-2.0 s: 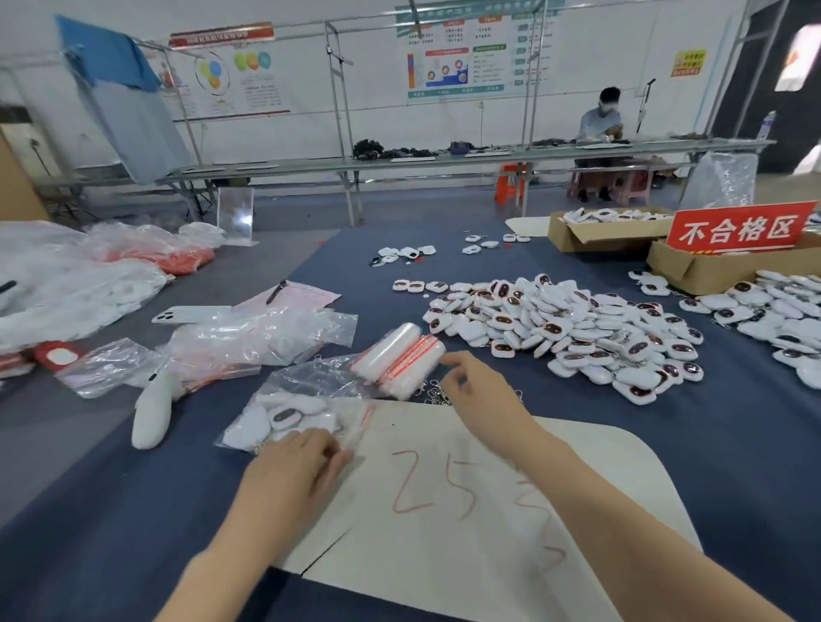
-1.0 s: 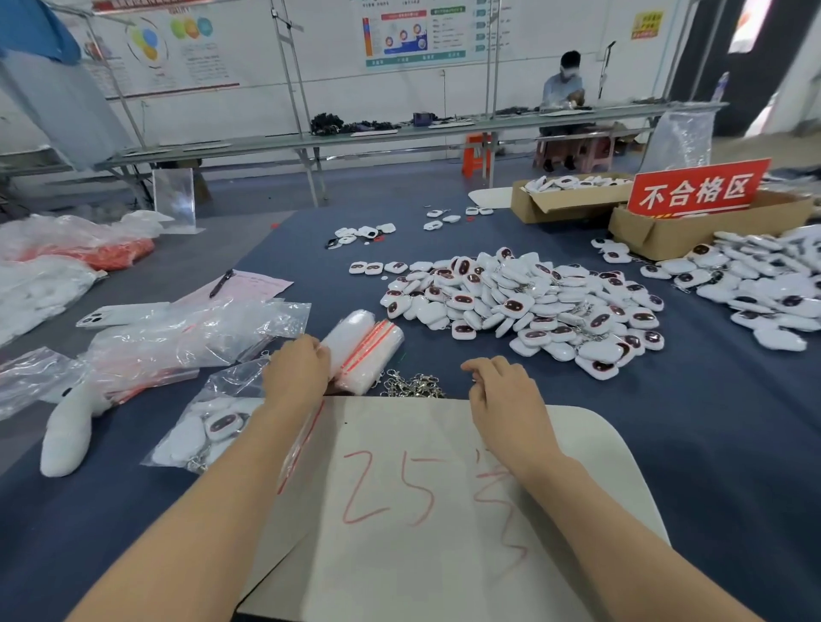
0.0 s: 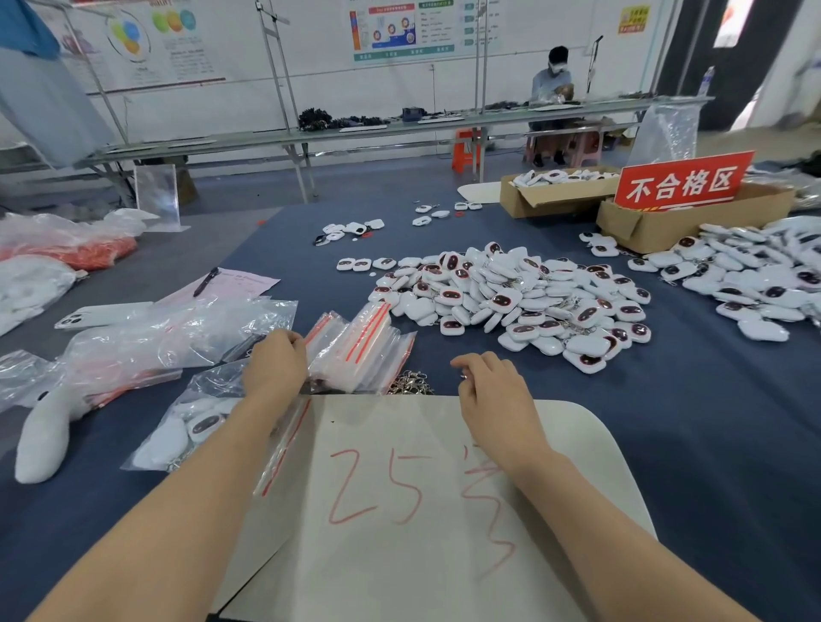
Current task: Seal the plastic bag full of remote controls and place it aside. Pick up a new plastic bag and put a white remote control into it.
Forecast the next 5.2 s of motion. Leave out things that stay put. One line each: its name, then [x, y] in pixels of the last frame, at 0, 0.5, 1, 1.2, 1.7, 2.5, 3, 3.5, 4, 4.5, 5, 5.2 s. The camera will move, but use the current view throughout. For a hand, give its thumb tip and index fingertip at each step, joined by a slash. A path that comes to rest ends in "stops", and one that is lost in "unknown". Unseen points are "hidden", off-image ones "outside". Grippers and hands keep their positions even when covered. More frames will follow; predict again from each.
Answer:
clear zip bag with red strip: [321, 340] [308, 326] [276, 299] [276, 277] [420, 269] [505, 359] [524, 361] [520, 353] [537, 350] [580, 399] [572, 402] [568, 400]
left hand: [294, 339]/[295, 342] [287, 326]/[297, 333] [262, 288]/[259, 287] [252, 265]/[250, 271] [403, 245]/[421, 256] [475, 369]/[469, 395] [473, 372]/[474, 390] [477, 361]/[455, 392] [466, 378]/[492, 375] [499, 433]/[500, 404] [484, 399]/[483, 397] [497, 405]/[487, 393]
right hand: [470, 376]/[455, 360] [470, 376]/[457, 360] [470, 375]/[457, 361] [473, 375]/[459, 360] [491, 341]/[481, 327] [551, 336]/[541, 313] [472, 382]/[469, 366] [481, 380]/[485, 380] [492, 377]/[498, 359] [483, 380]/[473, 356] [461, 424]/[473, 359] [466, 463]/[470, 359]

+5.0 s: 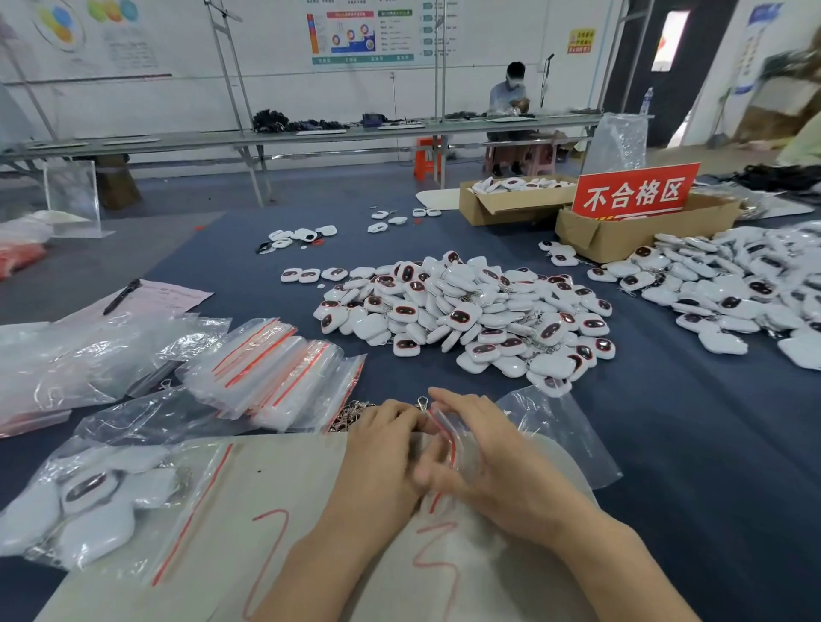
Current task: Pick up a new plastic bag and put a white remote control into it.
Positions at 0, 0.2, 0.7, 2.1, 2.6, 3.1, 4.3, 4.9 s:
white keychain remote: hidden hidden hidden [381, 355] [432, 375] [413, 369] [421, 371] [420, 377]
left hand: [440, 434]/[438, 432] [454, 443]/[444, 426] [434, 426]/[440, 429] [374, 369]/[382, 351] [419, 380]/[420, 367] [396, 378]/[406, 366] [406, 384]/[415, 371] [398, 380]/[415, 372]
right hand: [411, 472]/[426, 388] [418, 520]/[423, 389] [423, 472]/[432, 385] [450, 362]/[433, 357] [450, 353]/[438, 342] [422, 388]/[416, 345] [432, 388]/[423, 354] [425, 389]/[426, 341]

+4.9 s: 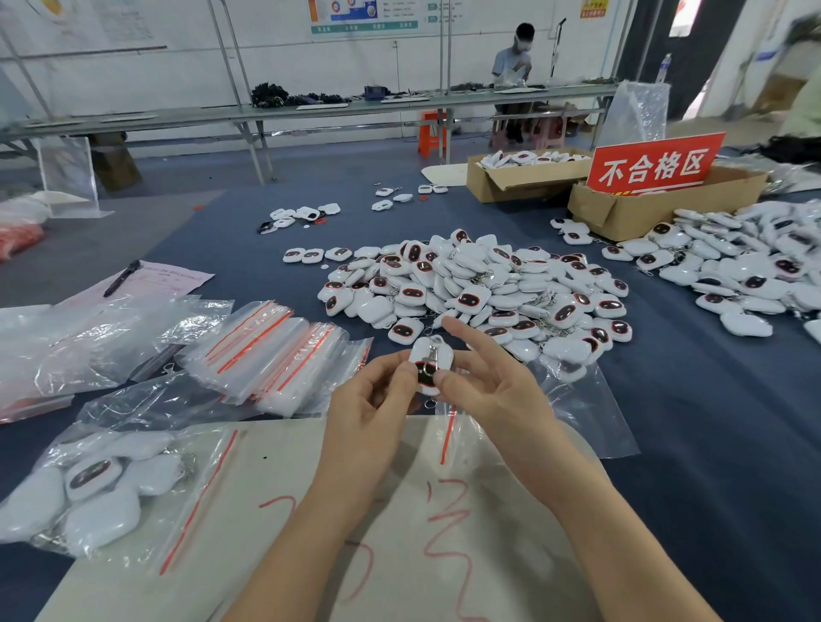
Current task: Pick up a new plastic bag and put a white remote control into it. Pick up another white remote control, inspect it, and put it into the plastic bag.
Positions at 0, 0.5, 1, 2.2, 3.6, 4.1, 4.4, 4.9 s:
clear zip bag with red strip: [552, 415] [552, 415] [552, 415] [552, 415] [539, 440] [509, 440] stops
white keychain remote: [430, 362] [425, 375] [427, 373] [391, 358] hidden [487, 448] stops
left hand: [407, 365]/[425, 357] [397, 357]/[419, 351] [395, 354]/[429, 349] [366, 349]/[389, 356] [452, 446]/[447, 458] [437, 454]/[465, 447] [382, 375]/[419, 380] [447, 316]/[438, 302]
right hand: [436, 374]/[437, 325] [440, 363]/[428, 350] [439, 366]/[433, 350] [476, 360]/[452, 337] [453, 391]/[438, 400] [489, 379]/[457, 374] [498, 362]/[474, 355] [515, 358]/[491, 344]

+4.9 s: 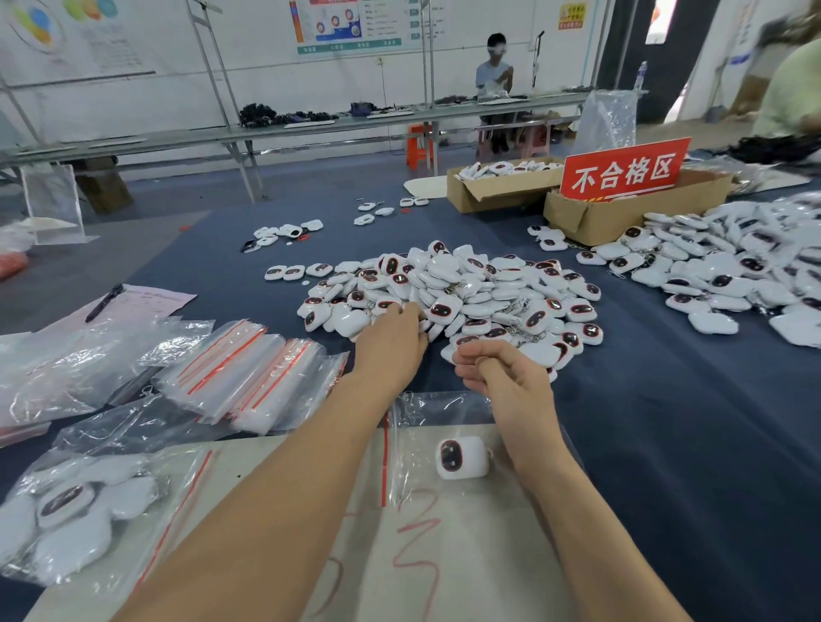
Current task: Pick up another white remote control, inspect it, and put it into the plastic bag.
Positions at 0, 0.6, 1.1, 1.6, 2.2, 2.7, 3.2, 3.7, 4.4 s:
white keychain remote: hidden [407, 383] [401, 376] [398, 375] [395, 374] [391, 380] [406, 384] [407, 388] [401, 382]
left hand: [420, 327]/[413, 313] [392, 390]/[412, 374] [384, 380]/[403, 378] [379, 378]/[397, 378] [380, 374]/[394, 374] [384, 376]/[398, 372] [388, 379]/[403, 361] stops
right hand: [482, 365]/[458, 353] [417, 365]/[401, 360] [426, 358]/[402, 348] [424, 363]/[397, 352] [424, 367]/[397, 353] [405, 371]/[387, 359] [410, 372]/[402, 378] [411, 383]/[420, 398] [411, 372]/[402, 379]

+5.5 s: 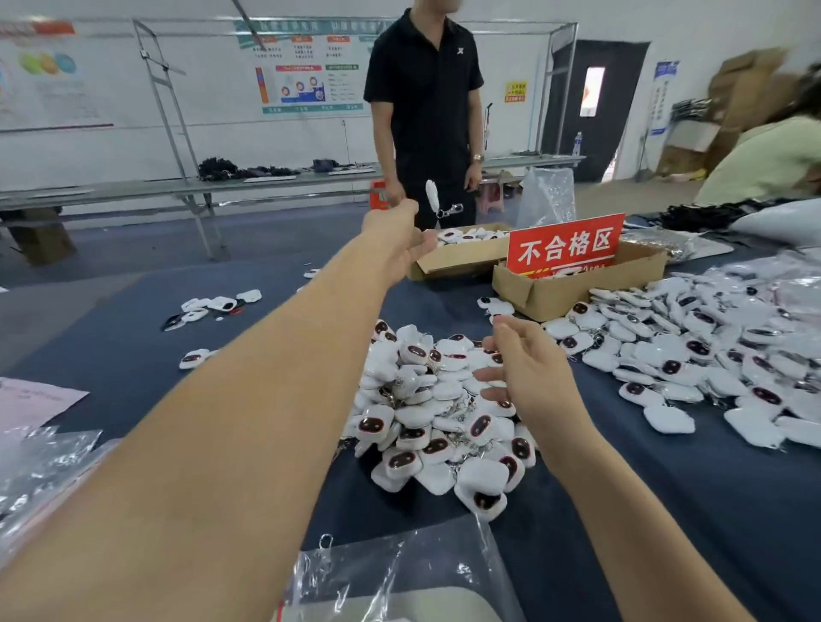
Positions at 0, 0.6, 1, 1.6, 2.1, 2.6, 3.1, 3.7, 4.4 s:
white keychain remote: hidden hidden [307, 453] [301, 445] [263, 500] [267, 529] [271, 530] [275, 532] [264, 529]
left hand: [418, 203]/[417, 215] [322, 447]/[323, 422] [307, 463]/[286, 454] [289, 461]/[298, 414] [238, 497]/[244, 465] [240, 529]/[262, 511] [242, 529]/[266, 507] [248, 536]/[268, 512] [265, 546]/[262, 506]
right hand: [500, 323]/[491, 316] [387, 422]/[377, 400] [363, 439]/[352, 419] [308, 449]/[300, 425] [269, 498]/[259, 492] [273, 529]/[257, 526] [277, 526]/[259, 527] [283, 525]/[257, 544] [262, 539]/[259, 517]

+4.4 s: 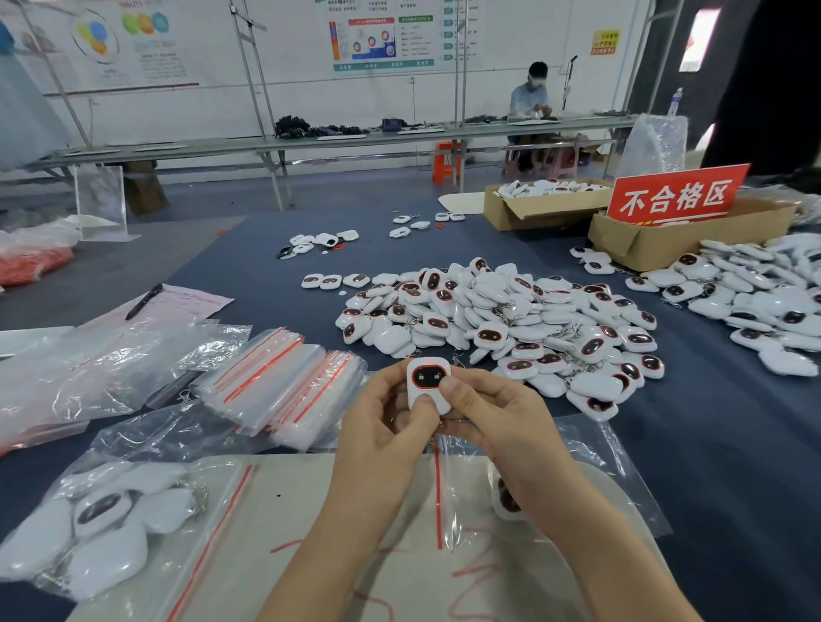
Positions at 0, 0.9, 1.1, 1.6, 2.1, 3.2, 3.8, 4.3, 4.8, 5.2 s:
clear zip bag with red strip: [539, 485] [539, 485] [539, 485] [539, 485] [539, 485] [539, 485] [539, 485] [539, 485] [562, 483] [564, 483]
white keychain remote: [428, 383] [435, 371] [435, 370] [439, 373] [432, 383] [430, 396] [441, 389] [408, 396] [431, 470] [429, 467]
left hand: [430, 397]/[428, 365] [428, 384]/[424, 351] [428, 386]/[427, 356] [425, 395]/[439, 374] [411, 390]/[422, 367] [379, 381]/[375, 345] [405, 396]/[416, 368] [386, 397]/[390, 378] [410, 467]/[416, 448] [409, 468]/[411, 443]
right hand: [443, 380]/[427, 372] [449, 378]/[433, 361] [451, 378]/[434, 360] [462, 372]/[433, 352] [457, 380]/[426, 365] [439, 406]/[430, 362] [450, 392]/[443, 351] [458, 393]/[448, 355] [462, 433]/[447, 449] [453, 442]/[432, 449]

